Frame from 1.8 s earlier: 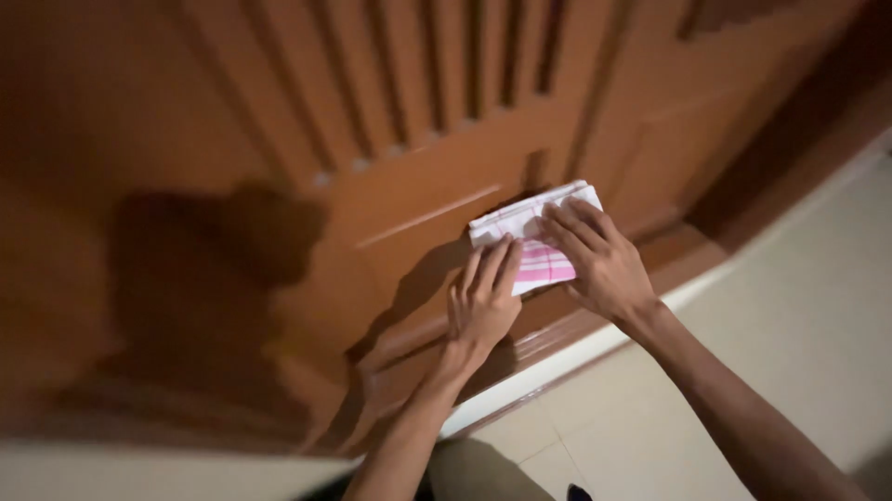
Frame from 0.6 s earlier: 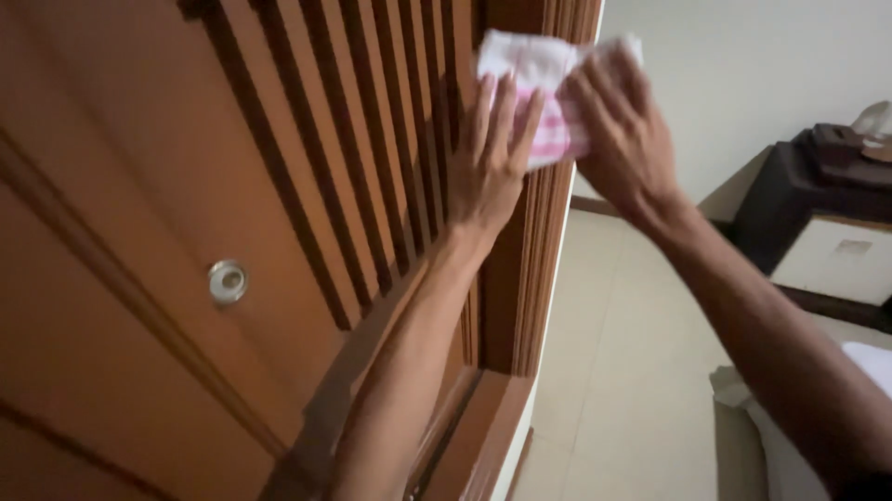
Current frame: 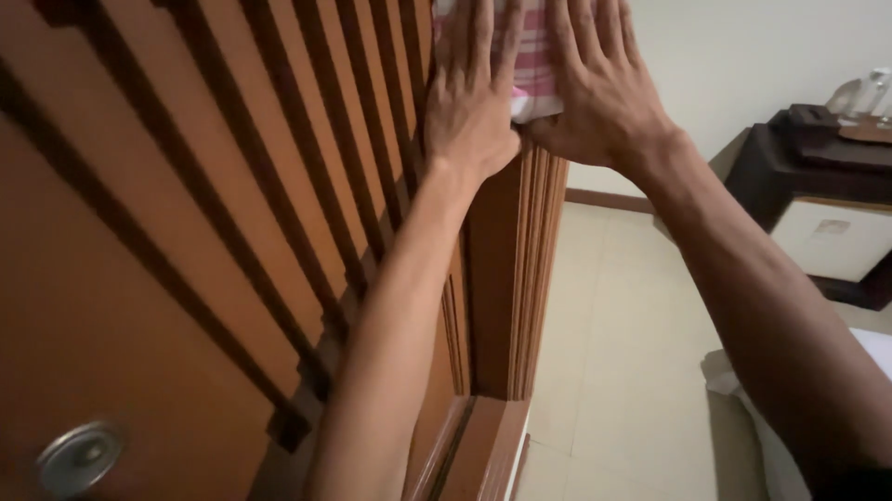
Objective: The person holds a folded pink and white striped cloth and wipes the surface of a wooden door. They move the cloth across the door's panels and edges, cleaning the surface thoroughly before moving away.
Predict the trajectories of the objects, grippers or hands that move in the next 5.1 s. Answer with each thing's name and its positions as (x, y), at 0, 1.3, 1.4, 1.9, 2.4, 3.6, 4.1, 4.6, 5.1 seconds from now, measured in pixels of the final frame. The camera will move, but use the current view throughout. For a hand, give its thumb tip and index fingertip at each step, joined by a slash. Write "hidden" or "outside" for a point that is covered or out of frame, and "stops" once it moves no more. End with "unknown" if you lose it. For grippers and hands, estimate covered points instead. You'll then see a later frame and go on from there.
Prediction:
folded pink and white striped cloth: (530, 49) outside outside (552, 19) (517, 149) (524, 405) (522, 426) (523, 431) (545, 338)
left hand: (475, 102)/outside (523, 49)/outside (529, 49)/outside (506, 95)/outside (496, 206)/(499, 135) (531, 446)/(511, 393) (516, 458)/(507, 419) (521, 471)/(516, 432) (535, 371)/(531, 333)
right hand: (529, 125)/outside (559, 66)/outside (561, 64)/outside (546, 100)/outside (505, 210)/(539, 126) (544, 441)/(534, 397) (543, 471)/(532, 418) (547, 472)/(534, 424) (571, 371)/(545, 327)

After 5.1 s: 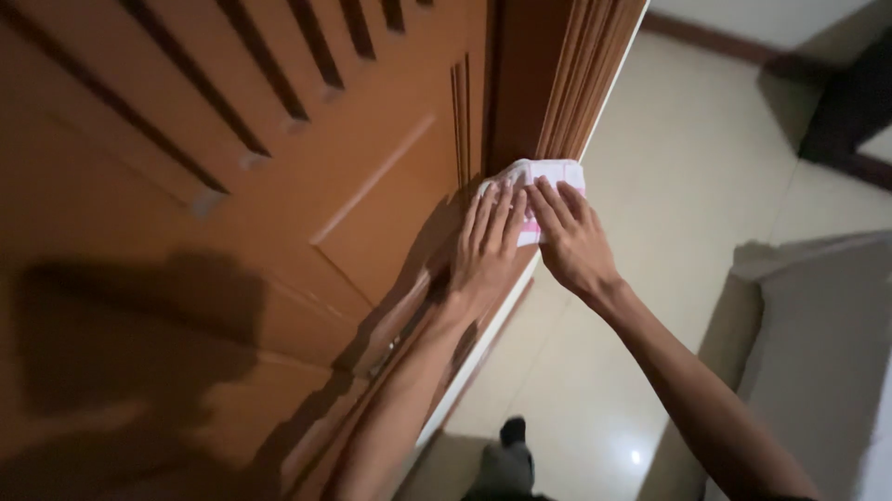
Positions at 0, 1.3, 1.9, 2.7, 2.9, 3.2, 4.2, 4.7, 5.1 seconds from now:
folded pink and white striped cloth: (532, 199) outside outside outside (524, 20) (517, 69) (509, 212) (500, 253) (500, 262)
left hand: (515, 230)/(518, 191) outside outside outside (498, 44)/outside (494, 105)/(490, 55) (497, 233)/(488, 208) (489, 280)/(481, 250) (494, 305)/(485, 257)
right hand: (552, 235)/(534, 188) outside outside outside (530, 52)/outside (523, 103)/(576, 27) (505, 236)/(536, 195) (505, 273)/(520, 242) (508, 283)/(522, 249)

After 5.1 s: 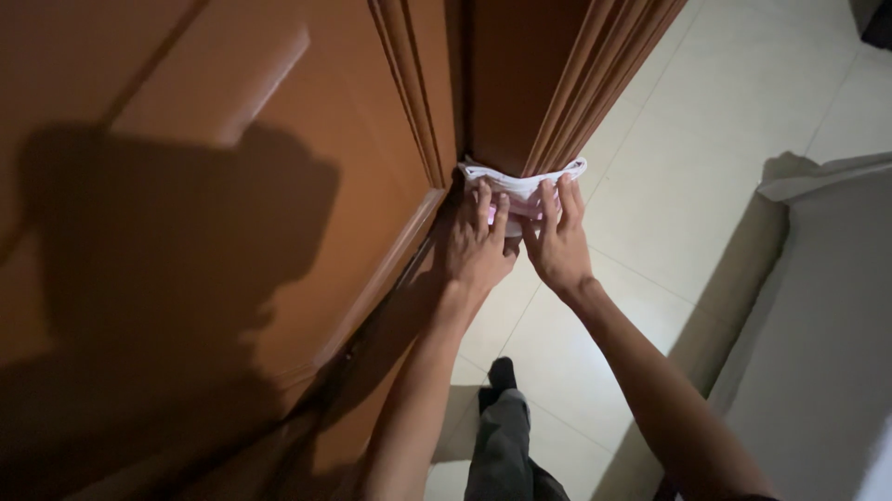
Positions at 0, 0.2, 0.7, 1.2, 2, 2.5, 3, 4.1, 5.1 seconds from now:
folded pink and white striped cloth: (521, 199) (522, 203) (516, 218) (510, 222) (521, 137) outside outside outside outside
left hand: (511, 245)/(504, 192) (505, 244)/(502, 196) (488, 240)/(492, 216) (493, 250)/(495, 201) (498, 176)/(503, 141) outside outside outside outside
right hand: (529, 223)/(549, 184) (530, 230)/(547, 188) (509, 262)/(541, 204) (502, 271)/(525, 205) (534, 196)/(545, 126) outside outside outside (228, 457)/outside

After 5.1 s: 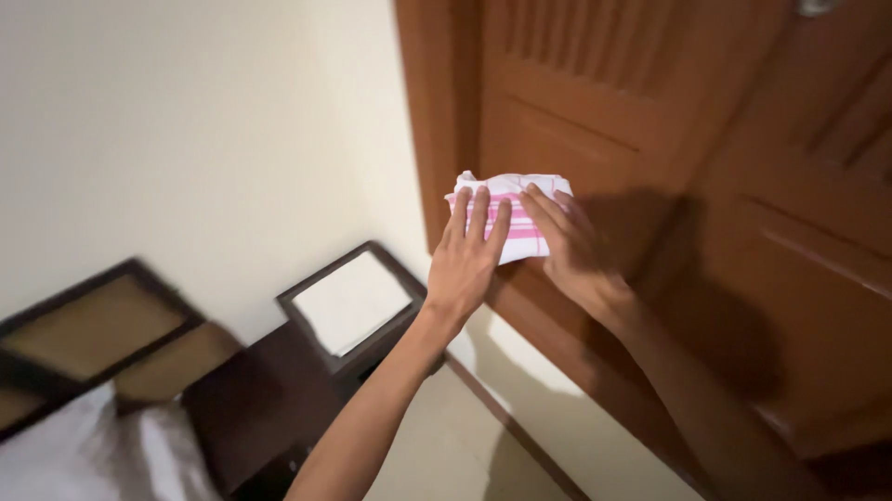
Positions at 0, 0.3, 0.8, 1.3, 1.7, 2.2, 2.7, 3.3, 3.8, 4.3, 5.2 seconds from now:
folded pink and white striped cloth: (510, 216) (434, 267) (418, 363) outside outside outside outside outside outside outside outside
left hand: (484, 243)/(502, 199) (411, 303)/(417, 258) (392, 399)/(391, 354) outside outside outside outside outside outside outside outside
right hand: (558, 243)/(525, 198) (477, 286)/(440, 250) (474, 375)/(418, 349) outside outside outside outside outside outside outside unknown

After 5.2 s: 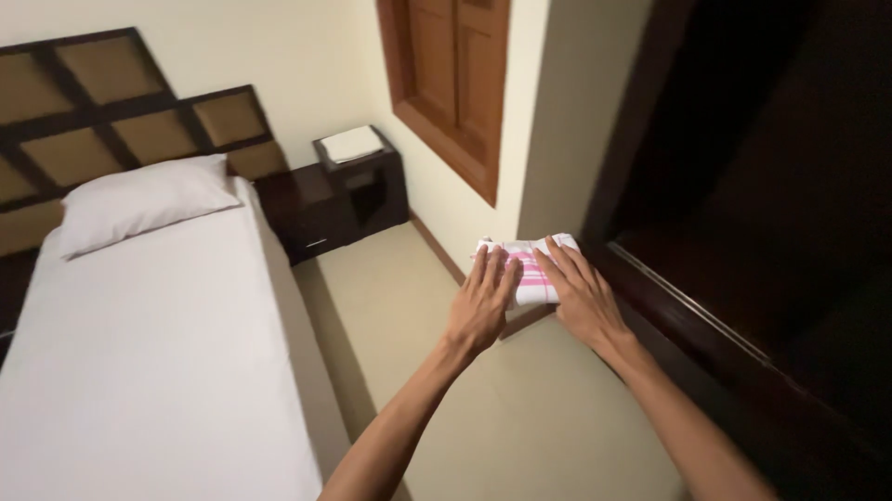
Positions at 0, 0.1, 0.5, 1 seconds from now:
folded pink and white striped cloth: (528, 270) (549, 284) (634, 335) (793, 401)
left hand: (500, 295)/(512, 259) (528, 308)/(535, 271) (590, 354)/(616, 319) (732, 410)/(776, 377)
right hand: (569, 289)/(540, 249) (592, 307)/(562, 264) (680, 367)/(652, 317) (857, 451)/(823, 384)

